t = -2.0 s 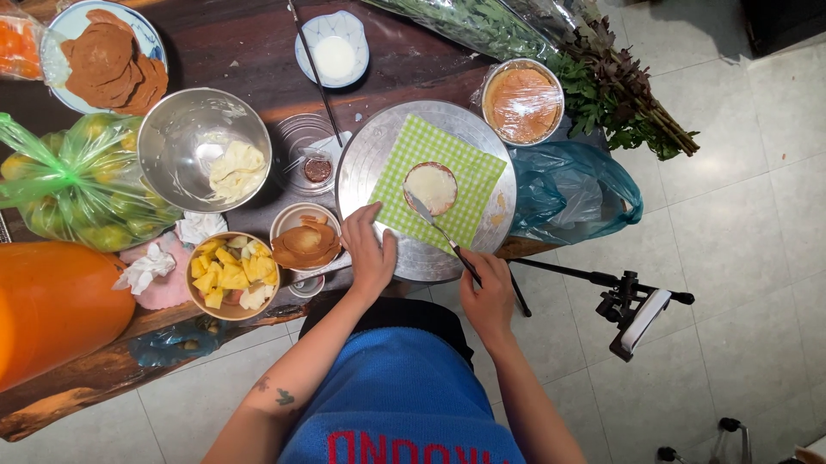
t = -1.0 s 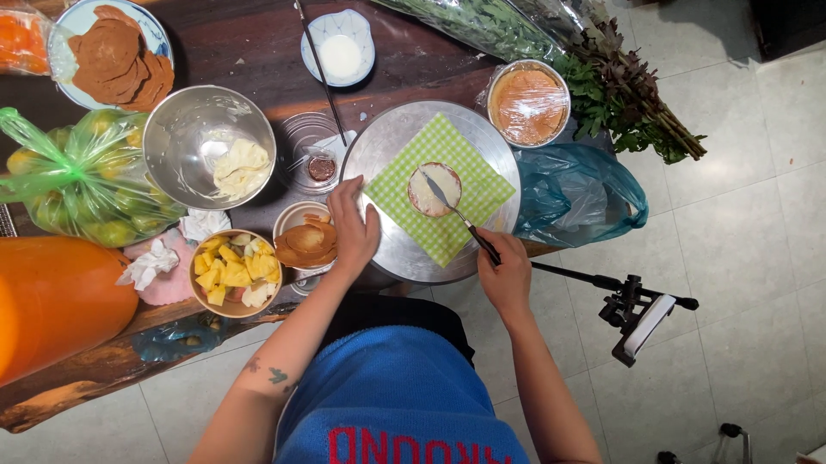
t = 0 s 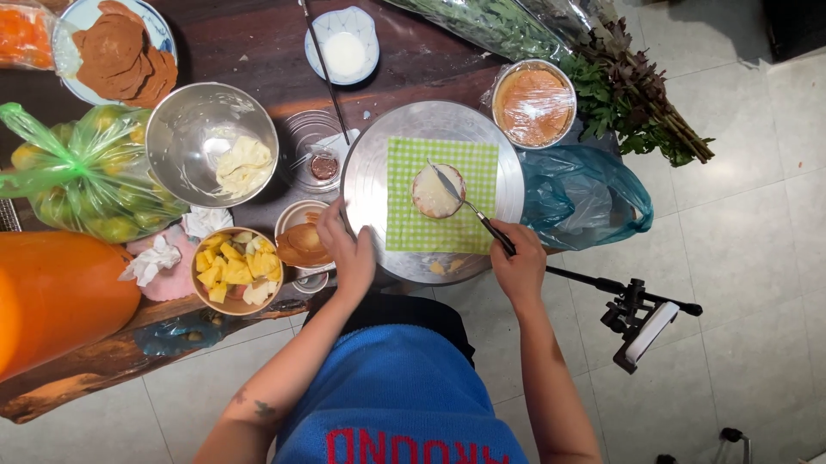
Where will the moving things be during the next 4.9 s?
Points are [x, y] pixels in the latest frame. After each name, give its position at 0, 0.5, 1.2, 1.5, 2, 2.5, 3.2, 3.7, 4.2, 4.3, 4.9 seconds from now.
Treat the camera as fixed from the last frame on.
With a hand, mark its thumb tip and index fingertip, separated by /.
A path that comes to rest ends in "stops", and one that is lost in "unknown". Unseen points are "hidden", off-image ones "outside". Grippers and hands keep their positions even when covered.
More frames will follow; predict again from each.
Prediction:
offset spatula with black handle: [474, 210] [461, 223] [473, 216] [464, 225] [483, 222] [469, 233] [482, 215] [473, 238] [499, 233] [503, 224] [312, 176]
green checkered paper sheet: [441, 196] [439, 197] [438, 197] [435, 197] [434, 196] [428, 194] [432, 191] [429, 190] [427, 191] [425, 198] [425, 198]
steel mixing bowl of cream: [212, 144] [212, 144] [212, 144] [212, 144] [212, 144] [212, 144] [212, 144] [212, 144] [212, 144] [212, 144] [232, 160]
left hand: [364, 228]/[340, 200] [355, 205]/[331, 178] [349, 208]/[328, 181] [348, 198]/[328, 173] [338, 186]/[321, 158] [335, 203]/[320, 182] [337, 192]/[321, 170] [335, 184]/[320, 163] [336, 182]/[323, 163] [336, 185]/[322, 164] [230, 211]/[213, 197]
right hand: [499, 241]/[495, 222] [490, 249]/[485, 231] [498, 241]/[496, 226] [493, 248]/[488, 232] [510, 249]/[508, 235] [499, 253]/[494, 239] [509, 238]/[507, 225] [504, 256]/[498, 243] [524, 262]/[521, 251] [525, 256]/[526, 243] [337, 186]/[338, 174]

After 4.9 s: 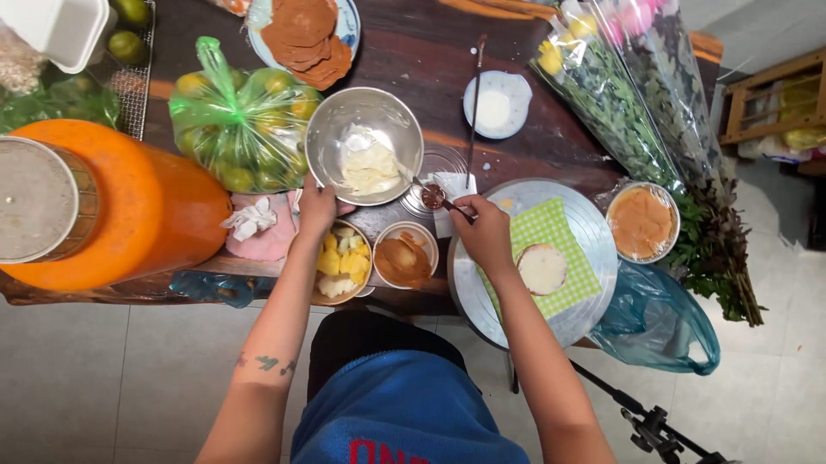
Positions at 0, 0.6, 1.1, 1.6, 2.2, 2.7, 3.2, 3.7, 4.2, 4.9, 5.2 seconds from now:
offset spatula with black handle: [434, 193] [414, 195] [403, 207] [432, 205] [559, 320] [519, 320] [525, 318] [522, 316] [529, 312] [530, 323] [539, 309]
round metal cake turntable: [533, 263] [533, 263] [533, 263] [533, 263] [533, 263] [533, 263] [531, 250] [527, 247] stops
green checkered paper sheet: [538, 260] [538, 260] [538, 260] [538, 260] [538, 260] [538, 260] [534, 251] [529, 250] stops
small round cream-topped cake: [542, 269] [542, 269] [542, 269] [542, 269] [542, 269] [542, 269] [539, 255] [534, 253] stops
steel mixing bowl of cream: [364, 146] [360, 147] [369, 151] [360, 126] [350, 124] [358, 117] stops
left hand: [330, 184]/[319, 165] [310, 190]/[289, 148] [317, 196]/[295, 155] [320, 172]/[311, 144] [320, 159]/[315, 144] [402, 218]/[388, 187] [443, 244]/[421, 207] [439, 273]/[419, 243] [439, 288]/[427, 265] [436, 275]/[427, 253] [425, 238]/[406, 208]
right hand: [452, 212]/[457, 202] [441, 210]/[444, 202] [432, 225]/[431, 219] [461, 230]/[456, 222] [565, 360]/[563, 344] [524, 360]/[533, 350] [524, 353]/[535, 344] [521, 352]/[530, 344] [528, 347]/[539, 340] [536, 351]/[551, 341] [557, 342]/[566, 331]

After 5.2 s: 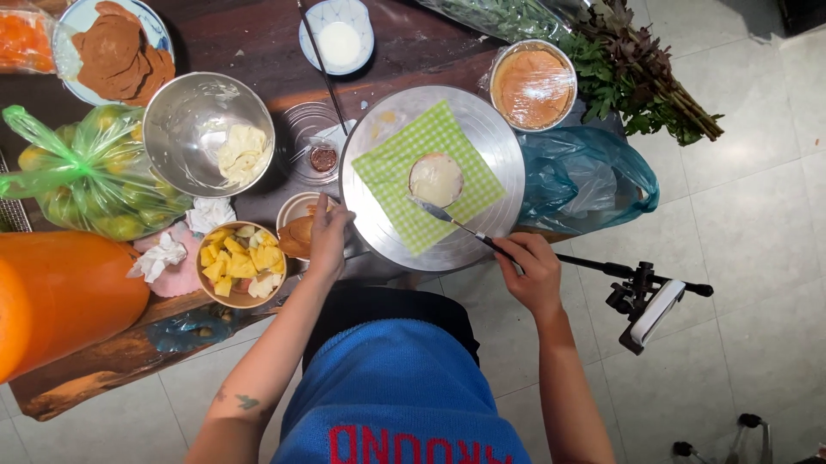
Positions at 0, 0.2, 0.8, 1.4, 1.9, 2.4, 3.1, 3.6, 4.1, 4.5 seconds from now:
offset spatula with black handle: [467, 229] [454, 221] [465, 204] [466, 209] [463, 201] [465, 203] [473, 206] [472, 198] [461, 199] [460, 214]
left hand: [348, 215]/[323, 195] [350, 215]/[327, 196] [353, 216]/[328, 197] [356, 218]/[328, 198] [351, 210]/[322, 189] [350, 203]/[320, 182] [347, 197]/[318, 177] [341, 177]/[309, 148] [347, 202]/[318, 184] [338, 180]/[311, 160]
right hand: [500, 252]/[499, 237] [485, 241]/[482, 229] [490, 228]/[489, 215] [488, 235]/[492, 222] [486, 225]/[489, 212] [489, 227]/[492, 213] [492, 233]/[496, 222] [492, 225]/[497, 212] [485, 222]/[487, 209] [486, 236]/[488, 223]

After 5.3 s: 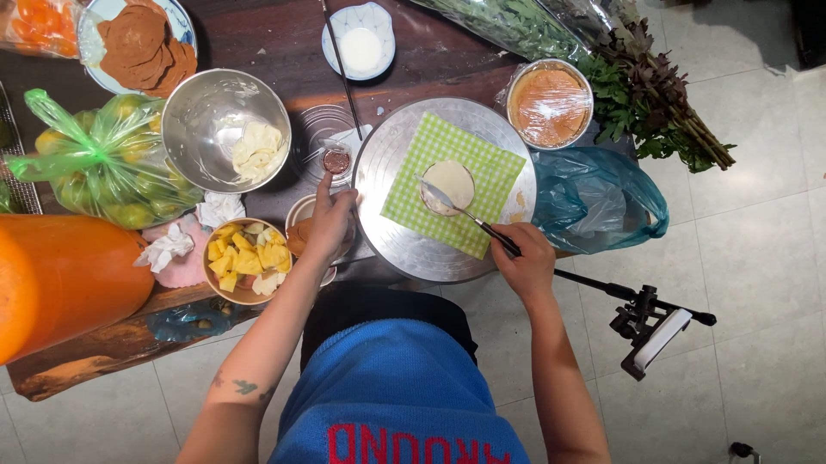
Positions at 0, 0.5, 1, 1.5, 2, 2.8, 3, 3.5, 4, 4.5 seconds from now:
offset spatula with black handle: [470, 217] [490, 201] [475, 208] [493, 204] [472, 214] [487, 204] [475, 214] [472, 215] [435, 211] [435, 214]
round metal cake turntable: [444, 189] [443, 189] [444, 187] [444, 187] [444, 187] [447, 188] [446, 188] [449, 189] [456, 187] [465, 186]
small round cream-topped cake: [447, 188] [447, 187] [448, 186] [449, 186] [450, 186] [451, 189] [451, 188] [454, 189] [462, 186] [474, 184]
left hand: [351, 195]/[331, 175] [352, 209]/[329, 191] [358, 203]/[333, 186] [351, 198]/[331, 180] [352, 199]/[331, 183] [357, 212]/[337, 195] [355, 206]/[336, 189] [359, 203]/[340, 181] [388, 231]/[378, 213] [380, 201]/[363, 182]
right hand: [496, 238]/[498, 226] [512, 226]/[515, 216] [500, 227]/[502, 216] [517, 227]/[520, 217] [500, 231]/[501, 221] [510, 228]/[514, 218] [501, 233]/[504, 224] [504, 230]/[500, 220] [468, 217]/[468, 221] [467, 220]/[471, 225]

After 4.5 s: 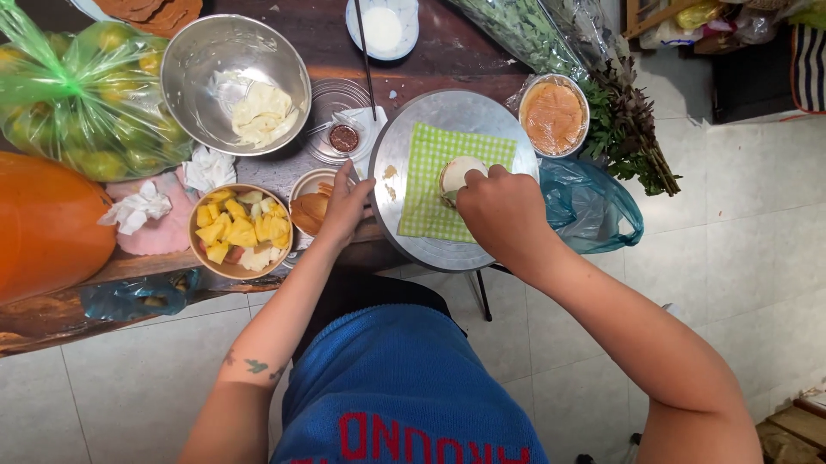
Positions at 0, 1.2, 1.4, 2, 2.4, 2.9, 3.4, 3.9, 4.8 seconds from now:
offset spatula with black handle: [450, 196] [456, 202] [461, 205] [485, 202] [525, 181] [504, 212] [490, 214] [496, 217] [476, 209]
left hand: [371, 183]/[350, 162] [380, 186]/[359, 171] [373, 171]/[351, 155] [366, 174]/[343, 158] [359, 171]/[339, 154] [355, 178]/[335, 160] [355, 182]/[333, 163] [356, 182]/[333, 163] [349, 189]/[333, 168]
right hand: [481, 205]/[484, 210] [486, 213]/[489, 219] [494, 216]/[496, 221] [512, 216]/[514, 220] [560, 208]/[554, 207] [521, 241]/[527, 232] [506, 245]/[512, 236] [509, 248]/[516, 239] [489, 240]/[496, 230]

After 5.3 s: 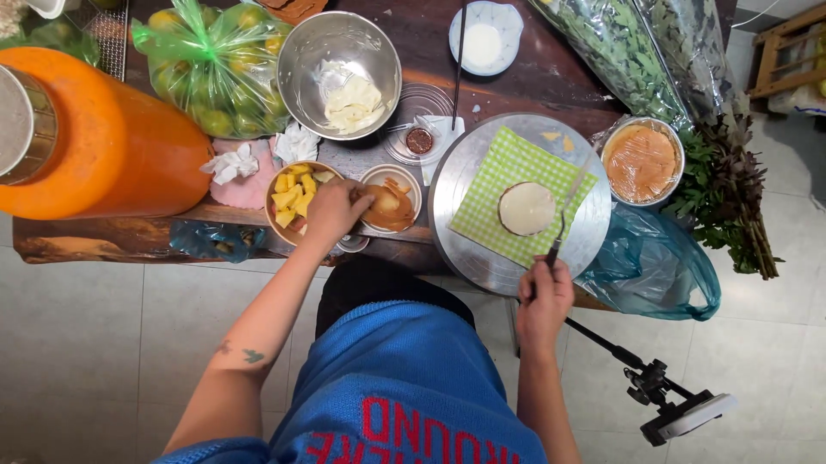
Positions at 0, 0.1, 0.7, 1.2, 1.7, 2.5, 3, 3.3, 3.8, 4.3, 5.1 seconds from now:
offset spatula with black handle: [563, 226] [541, 222] [468, 230] [470, 231] [472, 228] [476, 143] [433, 160] [440, 160] [470, 190] [486, 143] [509, 146]
thin golden-brown cake slice: [388, 205] [388, 205] [399, 204] [402, 202] [392, 208] [406, 195] [388, 146] [388, 146] [396, 137] [405, 164] [423, 187]
thin golden-brown cake slice: hidden hidden hidden hidden hidden [401, 215] [391, 207] [386, 206] [400, 214] stops
left hand: [372, 199]/[362, 193] [382, 200]/[367, 185] [406, 219]/[373, 184] [410, 227]/[384, 199] [387, 192]/[384, 182] [350, 207]/[345, 173] [376, 187]/[362, 184] [376, 154]/[362, 154] [402, 157]/[394, 150] [377, 189]/[386, 170] [389, 180]/[395, 184]
right hand: [542, 264]/[540, 259] [518, 261]/[519, 263] [451, 277]/[460, 278] [452, 279]/[461, 280] [452, 274]/[462, 275] [428, 201]/[443, 200] [408, 213]/[420, 209] [414, 213]/[421, 207] [439, 234]/[445, 234] [453, 186]/[453, 189] [449, 196]/[468, 196]

